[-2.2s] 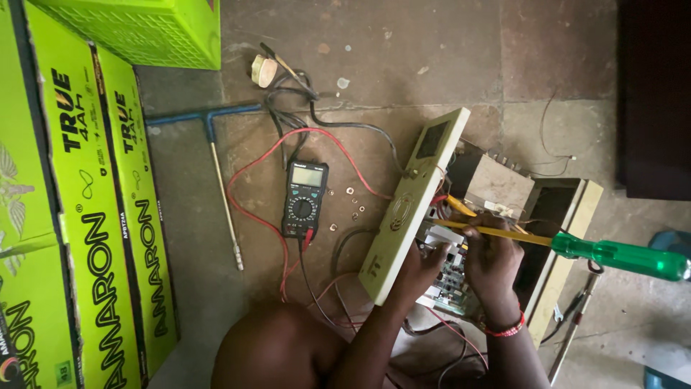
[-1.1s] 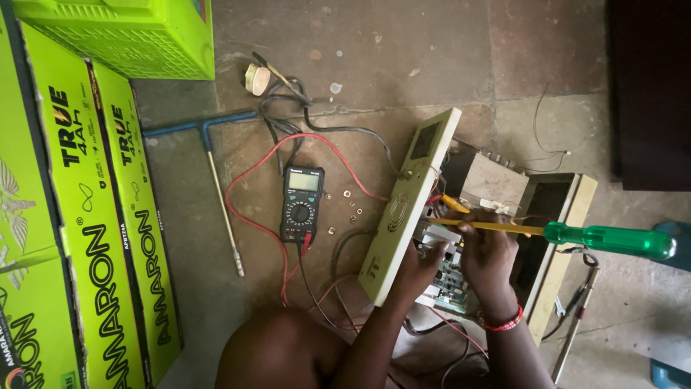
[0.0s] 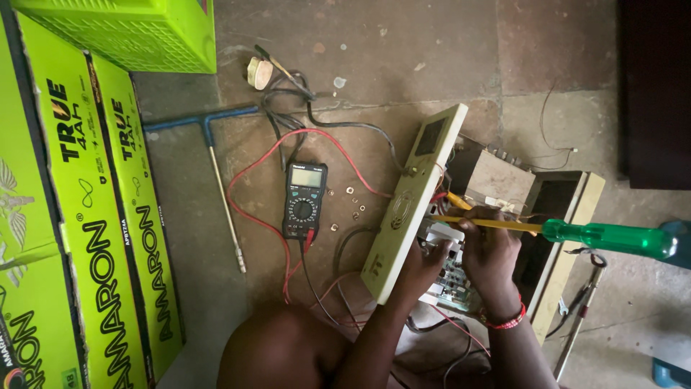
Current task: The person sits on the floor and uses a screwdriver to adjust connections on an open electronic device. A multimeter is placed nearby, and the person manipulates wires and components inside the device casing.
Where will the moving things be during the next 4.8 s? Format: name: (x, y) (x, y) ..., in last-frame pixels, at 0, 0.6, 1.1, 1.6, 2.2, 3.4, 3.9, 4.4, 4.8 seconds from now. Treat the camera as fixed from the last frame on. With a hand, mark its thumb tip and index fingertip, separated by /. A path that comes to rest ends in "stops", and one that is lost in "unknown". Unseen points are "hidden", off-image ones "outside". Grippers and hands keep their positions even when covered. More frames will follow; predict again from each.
long screwdriver with green handle and yellow shaft: (552, 229) (550, 229) (553, 230) (553, 235) (544, 233) (538, 227) (540, 227) (554, 237) (567, 225)
left hand: (451, 245)/(419, 215) (452, 245)/(420, 217) (452, 245)/(417, 214) (452, 245)/(422, 216) (449, 244)/(430, 224) (452, 245)/(428, 226) (451, 244)/(424, 222) stops

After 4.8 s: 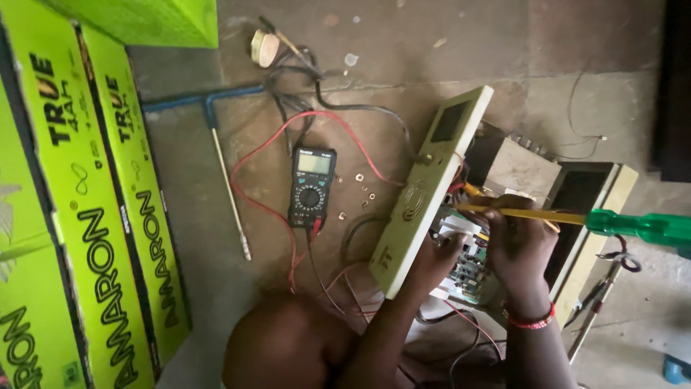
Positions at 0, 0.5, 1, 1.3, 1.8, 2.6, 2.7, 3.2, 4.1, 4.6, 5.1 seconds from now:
long screwdriver with green handle and yellow shaft: (592, 220) (591, 218) (583, 216) (582, 214) (574, 216) (518, 191) (531, 183) (533, 196) (531, 210) (538, 257) (529, 243)
left hand: (464, 237)/(430, 209) (466, 238)/(434, 211) (466, 238)/(428, 211) (466, 238)/(431, 213) (465, 238)/(436, 216) (470, 237)/(454, 203) (470, 236)/(454, 203) (482, 287)/(473, 244) (564, 256)/(555, 233) (527, 255)/(525, 234) (530, 249)/(518, 229)
right hand: (491, 207)/(496, 203) (491, 206)/(497, 203) (486, 206)/(494, 204) (486, 206)/(492, 204) (480, 208)/(487, 203) (465, 203)/(475, 200) (468, 200)/(480, 198) (468, 205)/(480, 207) (472, 220)/(475, 211) (618, 322)/(587, 264) (581, 296)/(561, 256)

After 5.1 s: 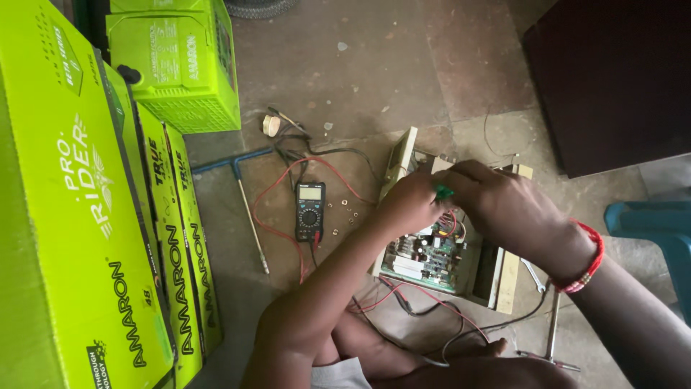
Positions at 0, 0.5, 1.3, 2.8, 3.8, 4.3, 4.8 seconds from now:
long screwdriver with green handle and yellow shaft: (442, 193) (447, 192) (440, 190) (432, 195) (419, 195) (423, 192) (440, 192)
left hand: (454, 207)/(444, 197) (443, 197)/(448, 188) (439, 197)/(439, 182) (433, 193)/(440, 183) (428, 196)/(427, 188) (430, 202)/(432, 187) (435, 203)/(439, 182)
right hand: (461, 203)/(444, 183) (467, 203)/(453, 180) (441, 190)/(457, 184) (453, 201)/(433, 180) (434, 192)/(417, 177) (434, 201)/(431, 187) (436, 201)/(450, 190)

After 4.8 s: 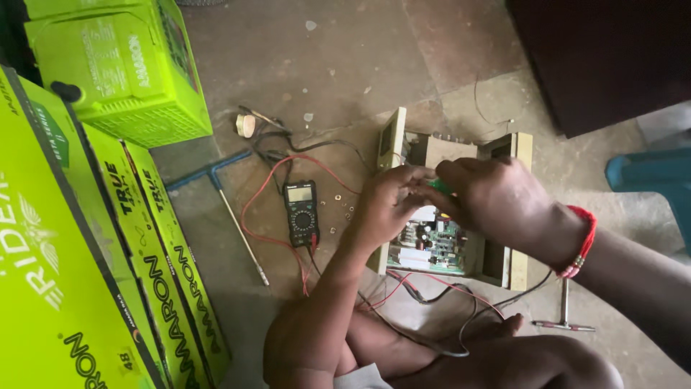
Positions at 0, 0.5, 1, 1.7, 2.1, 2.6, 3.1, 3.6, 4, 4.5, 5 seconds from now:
left hand: (431, 196)/(434, 174) (438, 195)/(438, 177) (446, 200)/(443, 186) (446, 186)/(441, 170) (445, 189)/(446, 179) (448, 198)/(452, 185) (444, 190)/(445, 181) (445, 191)/(450, 180) (440, 185)/(442, 173) (442, 181)/(441, 169) (445, 187)/(448, 180)
right hand: (433, 197)/(448, 182) (442, 193)/(451, 177) (443, 189)/(454, 175) (464, 195)/(453, 167) (450, 186)/(435, 166) (464, 195)/(434, 175) (465, 191)/(451, 173) (457, 192)/(444, 171) (448, 192)/(450, 169) (450, 185)/(446, 158) (459, 195)/(468, 169)

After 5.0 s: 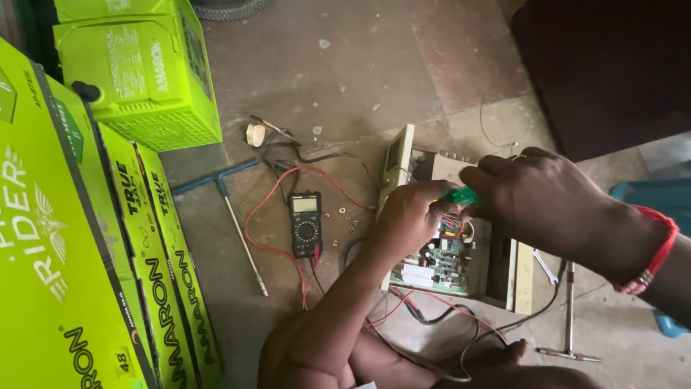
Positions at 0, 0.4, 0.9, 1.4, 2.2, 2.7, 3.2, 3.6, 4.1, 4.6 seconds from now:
long screwdriver with green handle and yellow shaft: (458, 197) (456, 196) (450, 196) (446, 197) (448, 195) (452, 196) (454, 194) (455, 196) (444, 200) (448, 198)
right hand: (470, 213)/(479, 188) (466, 207)/(482, 194) (459, 210)/(473, 191) (458, 206)/(458, 190) (481, 202)/(465, 184) (471, 202)/(466, 185) (473, 202)/(473, 187) (480, 205)/(472, 187) (475, 204)/(446, 187) (466, 199)/(478, 183)

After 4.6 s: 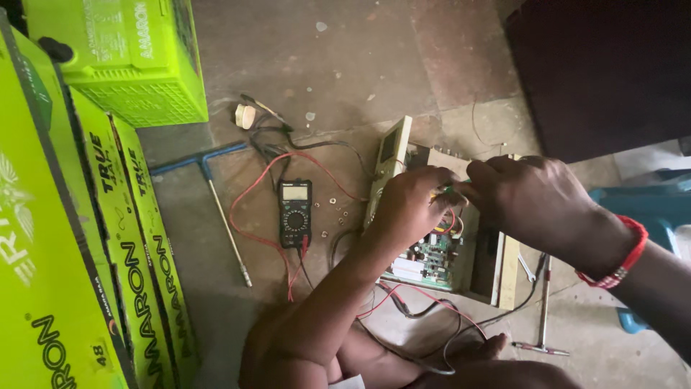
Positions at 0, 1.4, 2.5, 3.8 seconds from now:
left hand: (460, 195)/(456, 181) (452, 198)/(457, 185) (458, 198)/(453, 190) (446, 199)/(450, 187)
right hand: (465, 194)/(478, 177) (462, 203)/(474, 184) (472, 203)/(478, 186) (470, 202)/(455, 186)

